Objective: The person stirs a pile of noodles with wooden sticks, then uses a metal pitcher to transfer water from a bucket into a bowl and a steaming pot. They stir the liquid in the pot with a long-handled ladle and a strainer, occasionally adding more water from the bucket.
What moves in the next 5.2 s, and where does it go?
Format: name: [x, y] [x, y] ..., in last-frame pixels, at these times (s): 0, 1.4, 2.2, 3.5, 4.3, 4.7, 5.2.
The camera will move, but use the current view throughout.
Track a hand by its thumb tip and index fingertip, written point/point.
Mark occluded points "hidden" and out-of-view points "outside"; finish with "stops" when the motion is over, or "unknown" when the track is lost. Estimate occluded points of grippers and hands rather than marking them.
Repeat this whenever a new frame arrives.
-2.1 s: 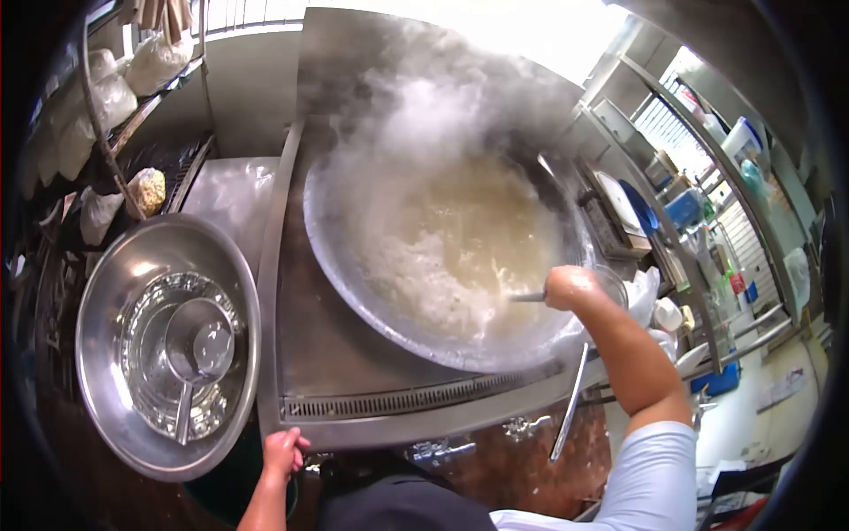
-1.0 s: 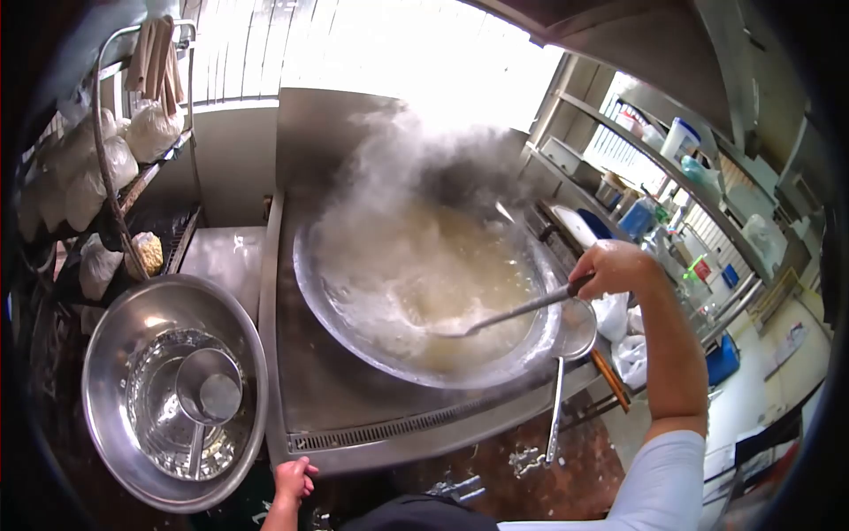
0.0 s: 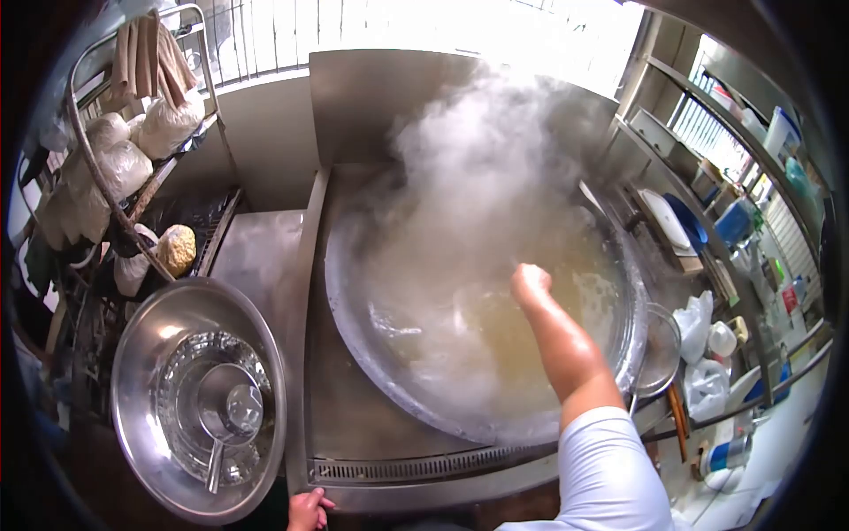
long-handled metal spatula: hidden [501, 277] [501, 396] [546, 351] [475, 282] [493, 284] [526, 416]
right hand: [520, 279]/[519, 280] [525, 272]/[533, 270] [538, 410]/[533, 399] [627, 372]/[622, 348] [499, 280]/[499, 276] [507, 304]/[505, 297] [634, 392]/[632, 363]

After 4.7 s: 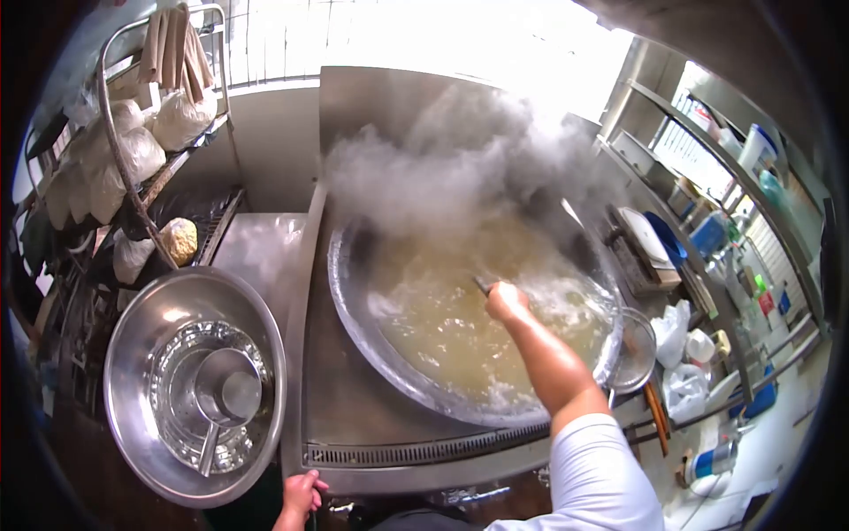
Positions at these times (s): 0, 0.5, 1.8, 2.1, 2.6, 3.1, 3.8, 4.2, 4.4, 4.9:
long-handled metal spatula: [479, 283] [511, 368] [530, 282] [546, 363] [521, 347] [544, 350] [588, 353] [578, 357] [556, 330] [518, 286]
right hand: [491, 300]/[489, 294] [598, 341]/[595, 322] [580, 292]/[578, 279] [645, 342]/[639, 321] [552, 337]/[555, 327] [514, 274]/[515, 273] [664, 335]/[657, 315] [601, 356]/[602, 353] [563, 325]/[563, 323] [530, 299]/[529, 297]

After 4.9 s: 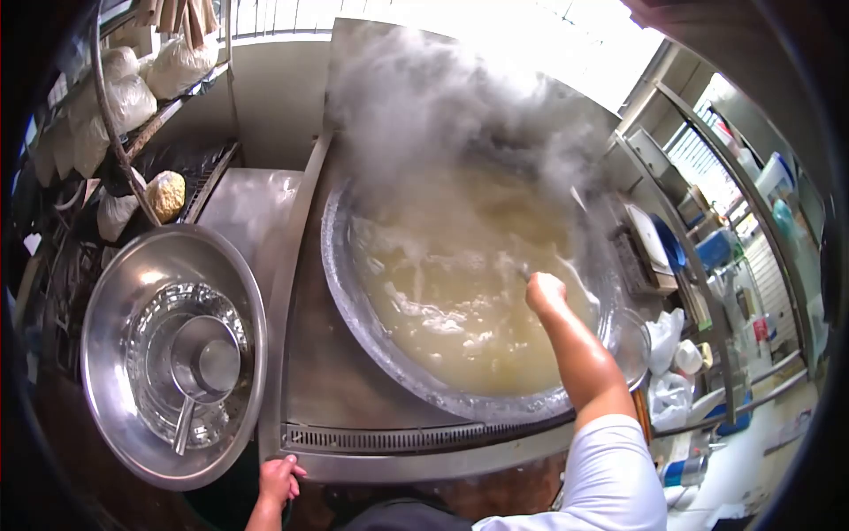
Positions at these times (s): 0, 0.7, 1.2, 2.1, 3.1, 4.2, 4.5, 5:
long-handled metal spatula: [524, 272] [474, 370] [461, 264] [540, 363] [498, 241] [536, 344] [520, 258] [527, 313]
right hand: [536, 288]/[534, 286] [593, 387]/[581, 365] [482, 268]/[478, 265] [662, 360]/[650, 336] [507, 255]/[506, 254] [569, 344]/[566, 336] [534, 254]/[541, 251] [552, 326]/[547, 318]

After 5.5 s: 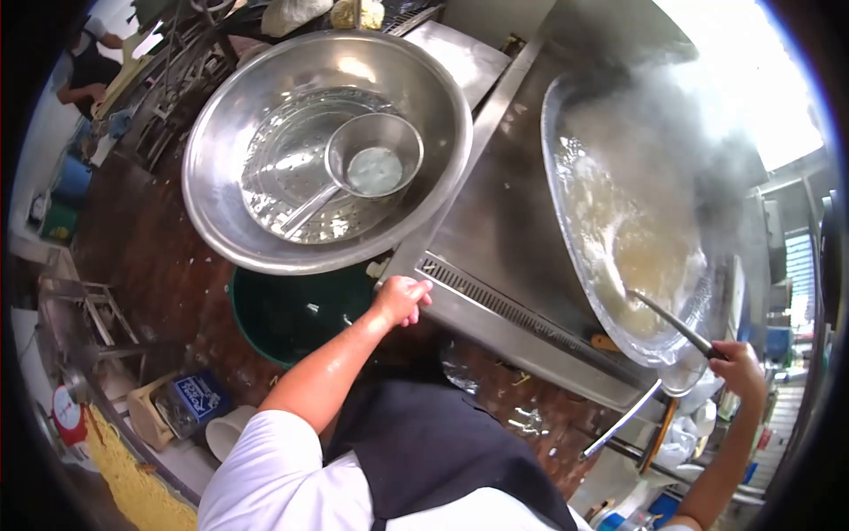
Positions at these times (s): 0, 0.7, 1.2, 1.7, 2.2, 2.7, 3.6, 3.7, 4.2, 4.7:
long-handled metal spatula: [667, 317] [657, 214] [695, 233] [718, 345] [700, 284] [684, 245] [665, 295] [658, 269] [647, 200] [684, 253]
right hand: [714, 364]/[714, 350] [663, 227]/[663, 227] [713, 263]/[711, 260] [751, 365]/[752, 357] [682, 269]/[682, 268] [693, 266]/[692, 259] [696, 322]/[691, 308] [685, 294]/[681, 281] [651, 213]/[652, 203] [719, 315]/[720, 301]

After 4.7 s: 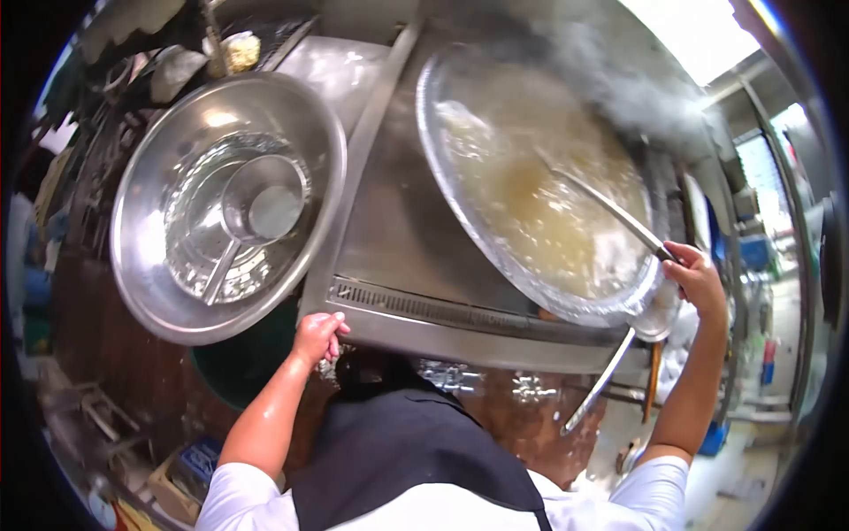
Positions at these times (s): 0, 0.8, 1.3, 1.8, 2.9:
long-handled metal spatula: [608, 204] [466, 311] [417, 299] [379, 267] [417, 315]
wire strainer with metal handle: [631, 335] [631, 335] [631, 335] [631, 335] [676, 363]
wire strainer with wooden handle: hidden [556, 314] [556, 314] [556, 314] [615, 312]
left hand: [340, 312]/[344, 330] [392, 375]/[396, 378] [377, 373]/[381, 376] [344, 346]/[339, 325] [545, 323]/[543, 303]
right hand: [666, 263]/[665, 245] [512, 440]/[531, 410] [417, 393]/[440, 361] [478, 409]/[490, 388] [618, 433]/[618, 433]

